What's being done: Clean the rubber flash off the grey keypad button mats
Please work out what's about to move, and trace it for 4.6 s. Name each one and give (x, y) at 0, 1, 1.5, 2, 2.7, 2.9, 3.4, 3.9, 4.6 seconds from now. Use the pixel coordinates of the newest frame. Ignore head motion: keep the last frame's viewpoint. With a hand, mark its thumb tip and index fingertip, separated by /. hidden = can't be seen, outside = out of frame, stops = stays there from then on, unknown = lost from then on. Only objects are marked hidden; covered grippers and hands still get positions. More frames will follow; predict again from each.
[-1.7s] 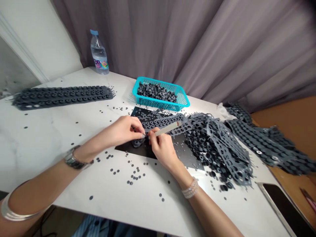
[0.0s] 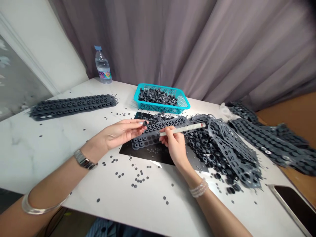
white pen-shaped tool: (184, 129) (181, 130) (179, 129) (178, 128) (177, 127) (169, 129) (166, 131) (176, 129) (179, 127)
left hand: (142, 125)/(145, 122) (140, 124)/(143, 121) (144, 120)/(146, 120) (215, 122)/(214, 106) (142, 131)/(148, 132) (145, 137)/(148, 137) (144, 138)/(147, 140) (138, 120)/(138, 117) (139, 116)/(139, 117)
right hand: (165, 127)/(160, 133) (163, 128)/(159, 135) (164, 128)/(159, 133) (171, 129)/(165, 136) (160, 126)/(158, 131) (154, 131)/(151, 138) (152, 133)/(150, 139) (160, 126)/(156, 133) (162, 125)/(159, 128)

